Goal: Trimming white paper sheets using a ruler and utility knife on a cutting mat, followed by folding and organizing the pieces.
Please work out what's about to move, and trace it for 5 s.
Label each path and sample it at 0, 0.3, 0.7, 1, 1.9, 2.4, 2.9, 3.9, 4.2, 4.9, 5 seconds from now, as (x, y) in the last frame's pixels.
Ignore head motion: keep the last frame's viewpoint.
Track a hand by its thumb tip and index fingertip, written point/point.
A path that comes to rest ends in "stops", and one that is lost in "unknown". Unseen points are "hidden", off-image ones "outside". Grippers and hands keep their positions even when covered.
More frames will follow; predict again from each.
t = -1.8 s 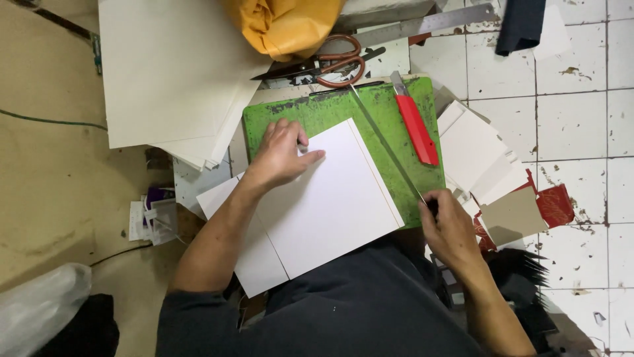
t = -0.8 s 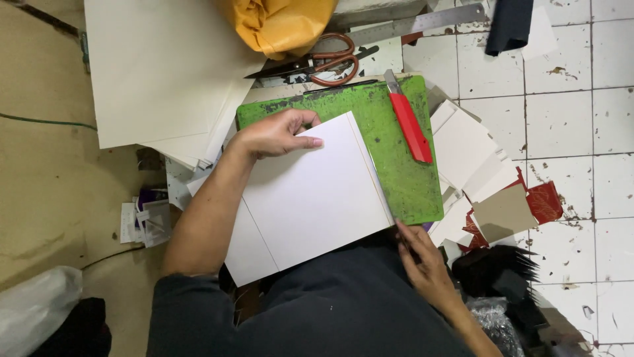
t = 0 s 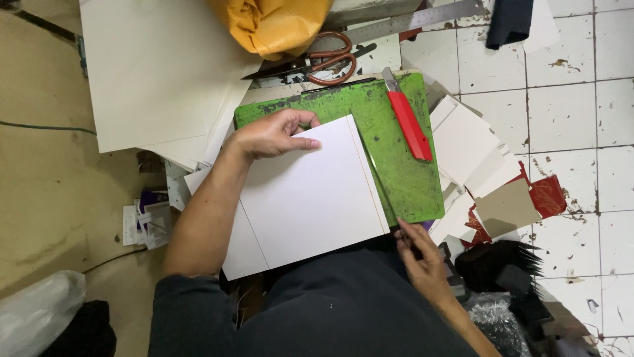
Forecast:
stack of white paper sheets with an orange line: (291, 198) (291, 196) (291, 195) (292, 194) (291, 194) (291, 194) (290, 195) (286, 194) (287, 192) (279, 184) (263, 179)
short steel ruler: (384, 193) (394, 186) (382, 189) (398, 183) (391, 182) (388, 182) (382, 187) (413, 170) (320, 189) stops
left hand: (321, 147)/(318, 144) (320, 144)/(319, 140) (319, 144)/(321, 137) (318, 142)/(320, 135) (317, 142)/(319, 135) (317, 142)/(320, 135) (318, 145)/(318, 139) (310, 140)/(312, 133) (303, 135)/(305, 127) (265, 128)/(261, 121) (238, 123)/(230, 117)
right hand: (400, 244)/(399, 219) (398, 243)/(403, 219) (396, 243)/(396, 219) (398, 241)/(400, 217) (395, 242)/(396, 218) (395, 244)/(395, 219) (393, 246)/(396, 220) (422, 218)/(428, 201) (374, 240)/(373, 223) (362, 184)/(366, 182) (349, 164)/(354, 158)

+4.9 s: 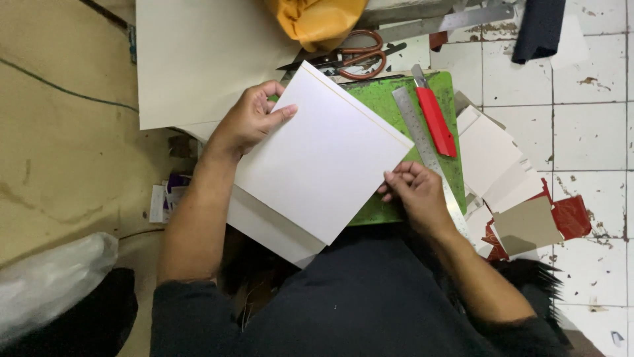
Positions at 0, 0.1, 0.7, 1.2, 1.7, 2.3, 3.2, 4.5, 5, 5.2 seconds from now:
stack of white paper sheets with an orange line: (307, 167) (294, 159) (292, 176) (303, 172) (301, 170) (313, 166) (315, 167) (310, 161) (316, 159) (316, 158)
left hand: (300, 110)/(297, 104) (276, 103)/(269, 98) (252, 236)/(244, 225) (279, 233)/(279, 227) (227, 207)/(210, 193) (234, 187)/(218, 171) (234, 193)/(221, 177) (267, 253)/(260, 239) (320, 119)/(311, 101) (319, 117)/(312, 105)
right hand: (387, 174)/(391, 173) (377, 152)/(381, 147) (230, 125)/(223, 131) (234, 144)/(232, 145) (335, 143)/(326, 127) (355, 148)/(354, 135) (348, 158)/(342, 141) (346, 157)/(341, 139) (348, 154)/(343, 136) (354, 174)/(351, 146)

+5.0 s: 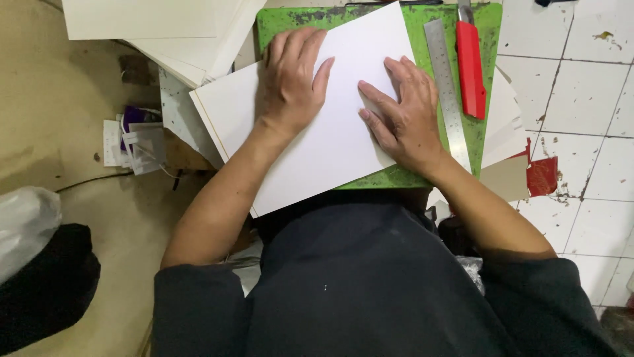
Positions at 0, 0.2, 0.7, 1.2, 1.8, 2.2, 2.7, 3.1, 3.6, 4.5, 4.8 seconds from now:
short steel ruler: (452, 111) (452, 111) (452, 111) (448, 114) (365, 117) (357, 110) (358, 107) stops
left hand: (330, 58)/(322, 31) (329, 55)/(323, 36) (330, 54)/(325, 42) (324, 50)/(330, 45) (323, 52)/(326, 41) (330, 59)/(334, 44) stops
right hand: (362, 111)/(360, 86) (368, 137)/(369, 102) (380, 167)/(368, 157) (434, 194)/(468, 158) (384, 191)/(399, 168) (375, 179)/(382, 156) (373, 176)/(380, 150) (379, 188)/(384, 162) stops

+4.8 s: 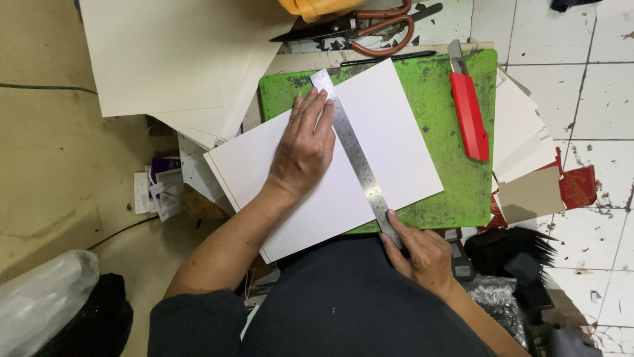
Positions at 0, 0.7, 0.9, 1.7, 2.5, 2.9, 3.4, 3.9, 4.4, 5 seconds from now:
short steel ruler: (359, 162) (358, 161) (359, 162) (356, 175) stops
red utility knife: (469, 105) (469, 105) (469, 105) (469, 105) (356, 122) (352, 119) (384, 186) (411, 250) (366, 140) (349, 120)
left hand: (327, 124)/(332, 106) (326, 121)/(332, 105) (327, 122)/(333, 105) (363, 174)/(327, 117) (359, 186)/(333, 118) (355, 185)/(333, 117) (369, 194)/(335, 118) (372, 190)/(336, 111) (367, 194)/(334, 120) (357, 186)/(332, 118)
right hand: (386, 236)/(387, 215) (386, 236)/(388, 214) (385, 237)/(386, 215) (442, 150)/(475, 121) (370, 155)/(358, 111) (357, 171)/(350, 110) (400, 233)/(382, 183) (433, 297)/(417, 258) (376, 174)/(362, 130) (359, 160)/(341, 112)

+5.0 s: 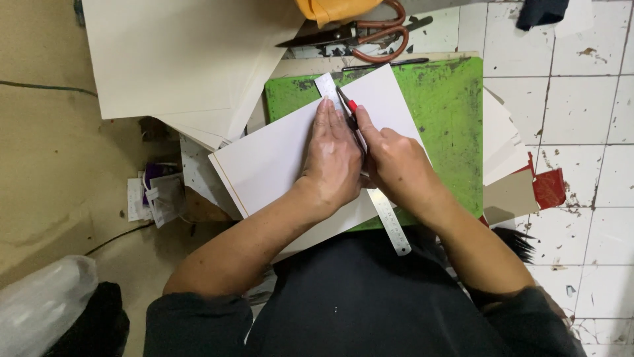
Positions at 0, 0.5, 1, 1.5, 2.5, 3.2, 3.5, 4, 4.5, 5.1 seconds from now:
red utility knife: (359, 117) (398, 199) (419, 239) (366, 122) (405, 223) (402, 155) (371, 133) (355, 115) (402, 220) (404, 172)
white paper offcut: hidden hidden hidden hidden hidden (394, 134) (406, 133) stops
left hand: (365, 181)/(341, 116) (376, 186)/(341, 117) (375, 184)/(343, 110) (366, 184)/(343, 117) (377, 185)/(345, 110) (378, 185)/(343, 121) (369, 182)/(343, 117) (359, 178)/(341, 116) (378, 184)/(343, 110) (378, 188)/(344, 113)
right hand: (371, 154)/(354, 107) (414, 244)/(399, 198) (446, 289)/(424, 238) (375, 153)/(366, 112) (423, 269)/(411, 223) (409, 187)/(404, 150) (362, 179)/(377, 125) (362, 164)/(358, 111) (419, 263)/(407, 219) (422, 219)/(412, 168)

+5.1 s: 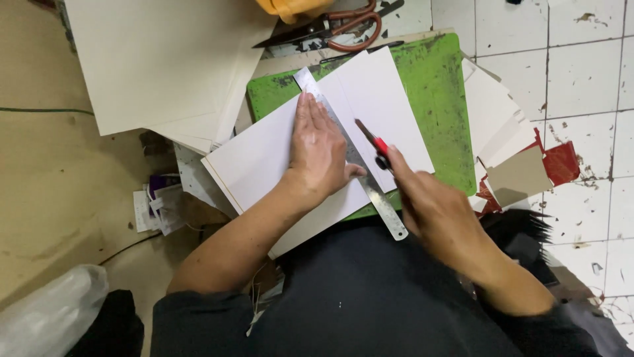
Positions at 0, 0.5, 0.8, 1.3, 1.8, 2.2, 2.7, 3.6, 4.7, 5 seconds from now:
red utility knife: (384, 154) (334, 102) (336, 106) (393, 201) (406, 178) (333, 95) (359, 147) (372, 146) (403, 219) (393, 165)
left hand: (367, 175)/(325, 105) (347, 167)/(321, 110) (345, 165)/(322, 109) (367, 170)/(323, 102) (367, 174)/(322, 102) (356, 171)/(322, 109) (355, 170)/(322, 109) (364, 177)/(321, 113) stops
right hand: (409, 199)/(391, 149) (347, 157)/(337, 96) (348, 160)/(337, 101) (416, 242)/(397, 197) (428, 228)/(413, 176) (351, 131)/(337, 89) (378, 183)/(361, 144) (394, 182)/(374, 138) (429, 264)/(407, 218) (417, 213)/(400, 161)

